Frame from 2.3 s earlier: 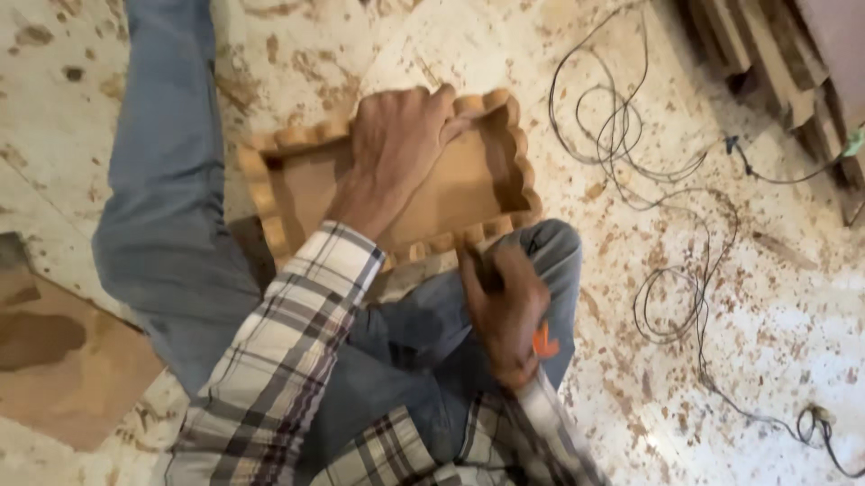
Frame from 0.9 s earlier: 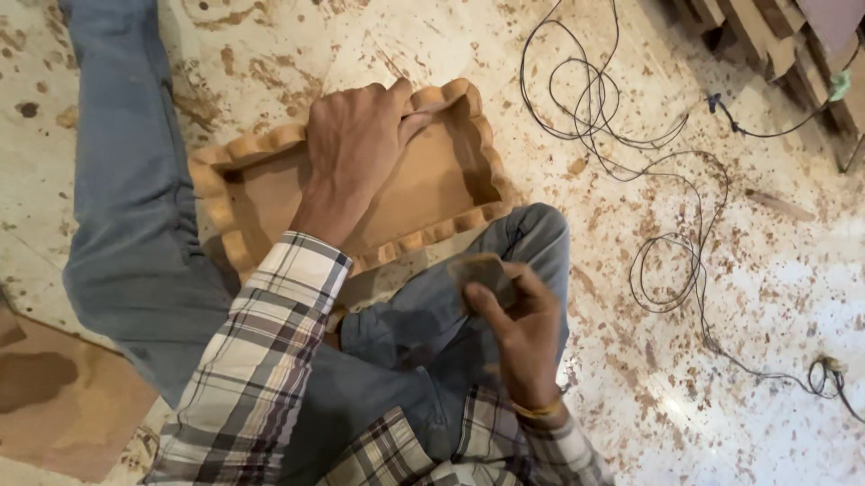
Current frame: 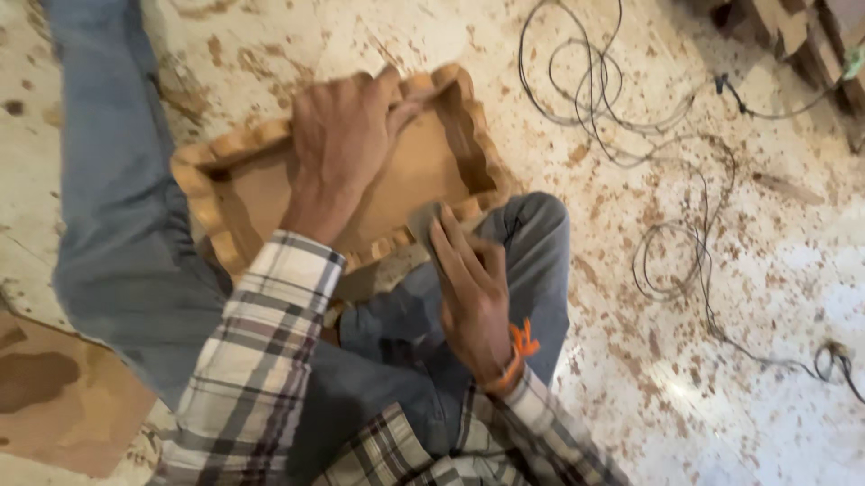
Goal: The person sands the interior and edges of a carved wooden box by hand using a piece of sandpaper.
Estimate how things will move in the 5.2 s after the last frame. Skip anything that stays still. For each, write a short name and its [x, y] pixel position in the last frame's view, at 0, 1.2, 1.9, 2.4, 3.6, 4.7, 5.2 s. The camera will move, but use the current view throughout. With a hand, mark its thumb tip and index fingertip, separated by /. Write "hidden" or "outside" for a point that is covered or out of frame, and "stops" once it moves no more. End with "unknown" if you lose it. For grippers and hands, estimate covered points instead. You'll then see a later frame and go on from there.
left hand: [423, 110]/[389, 88] [421, 113]/[383, 83] [425, 112]/[389, 83] [417, 109]/[383, 87] [419, 120]/[377, 104] unknown
right hand: [445, 266]/[438, 224] [442, 268]/[423, 223] [438, 265]/[420, 219] [439, 277]/[422, 231] [434, 258]/[425, 213] unknown

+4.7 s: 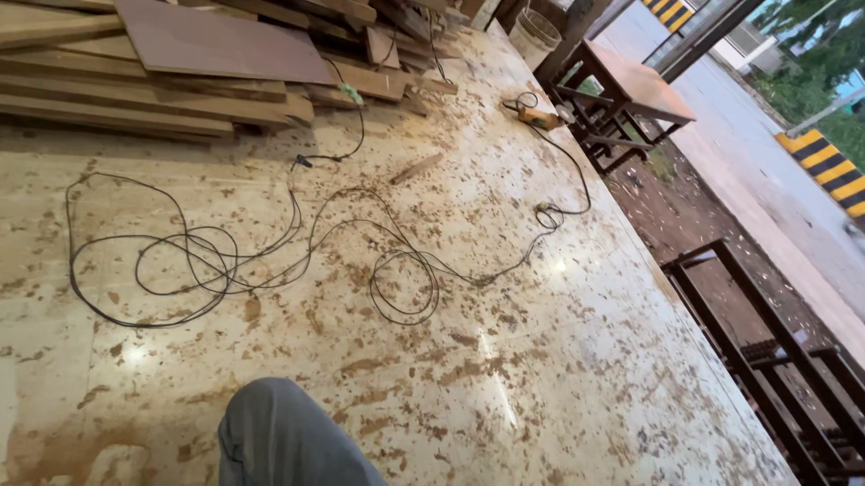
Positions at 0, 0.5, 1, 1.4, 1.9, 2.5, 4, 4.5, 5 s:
folded piece of sandpaper: hidden hidden outside outside outside outside outside outside [267, 455]

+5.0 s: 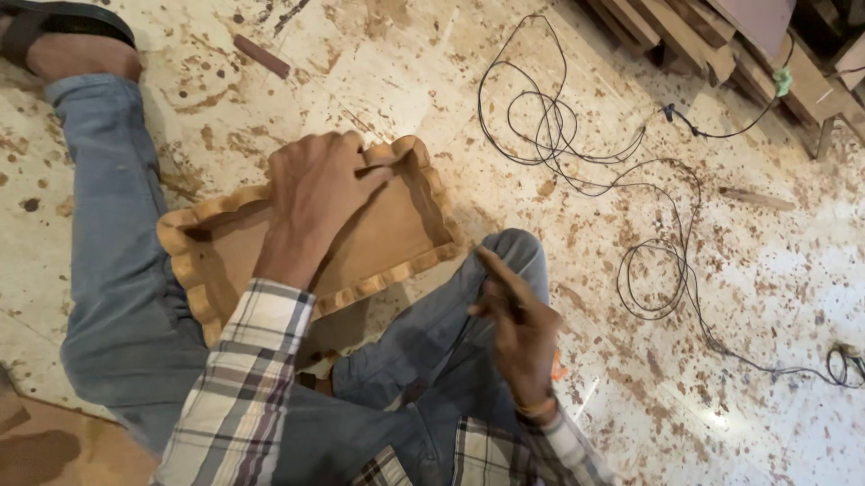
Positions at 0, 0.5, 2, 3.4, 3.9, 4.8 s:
carved wooden box with scalloped rim: [311, 240] [304, 256] [305, 247] stops
folded piece of sandpaper: [492, 266] [414, 265] [405, 273] [396, 243] [433, 295] [391, 255]
left hand: [391, 171]/[358, 163] [398, 171]/[379, 152] [399, 164]/[377, 143] stops
right hand: [494, 289]/[494, 259] [427, 288]/[421, 246] [429, 315]/[413, 263] [419, 286]/[411, 243] [438, 316]/[432, 279] [423, 308]/[407, 256]

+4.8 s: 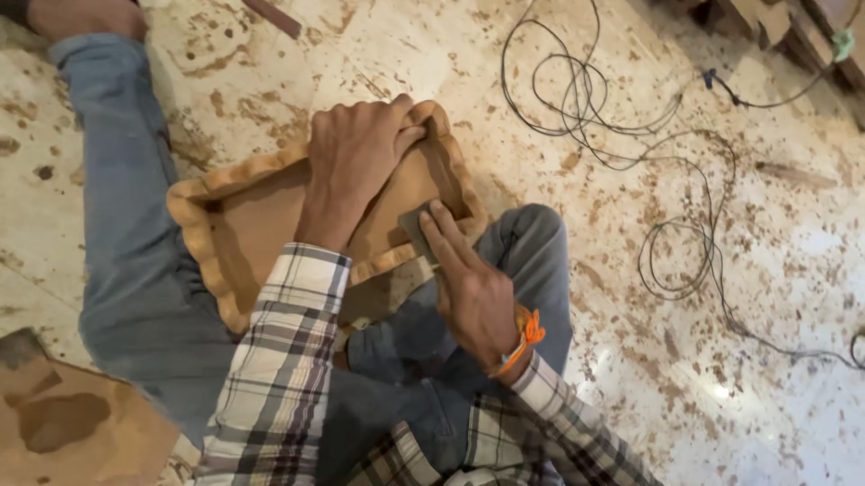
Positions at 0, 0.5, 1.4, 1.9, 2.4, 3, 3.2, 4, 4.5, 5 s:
folded piece of sandpaper: [418, 228] [424, 246] [500, 245] [454, 236] [459, 232] [453, 234] [455, 239] [455, 227] [470, 270] [486, 294]
left hand: [423, 134]/[403, 112] [423, 129]/[405, 107] [429, 130]/[408, 109] [430, 126]/[407, 110] [436, 133]/[416, 109] [432, 135]/[410, 115] [428, 131]/[409, 111] [429, 119]/[409, 101] stops
right hand: [448, 282]/[435, 229] [450, 288]/[432, 234] [527, 256]/[515, 240] [430, 232]/[458, 228] [438, 237]/[464, 237] [433, 239]/[457, 240] [436, 235]/[461, 235] [431, 228]/[456, 223] [446, 255]/[472, 252] [467, 287]/[474, 278]

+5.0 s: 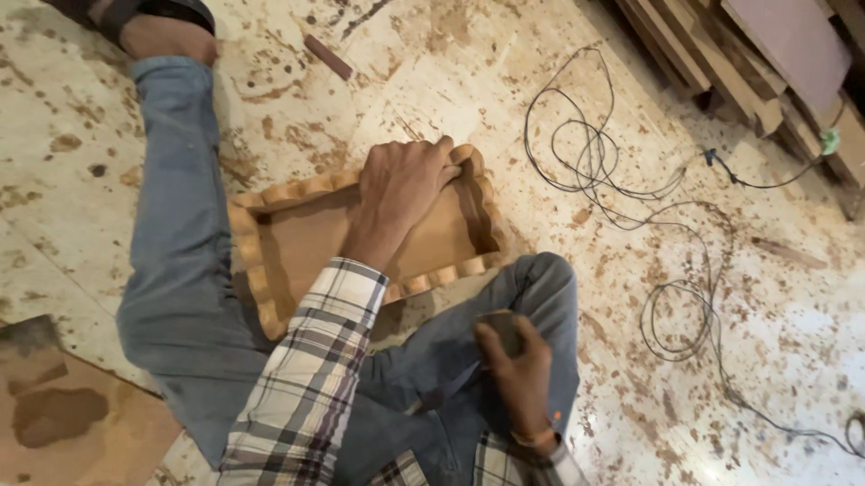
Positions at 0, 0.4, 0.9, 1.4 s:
folded piece of sandpaper: [500, 332] [490, 288] [460, 268] [520, 310]
right hand: [483, 324]/[489, 316] [487, 310]/[494, 285] [466, 290]/[469, 254] [537, 315]/[522, 305]

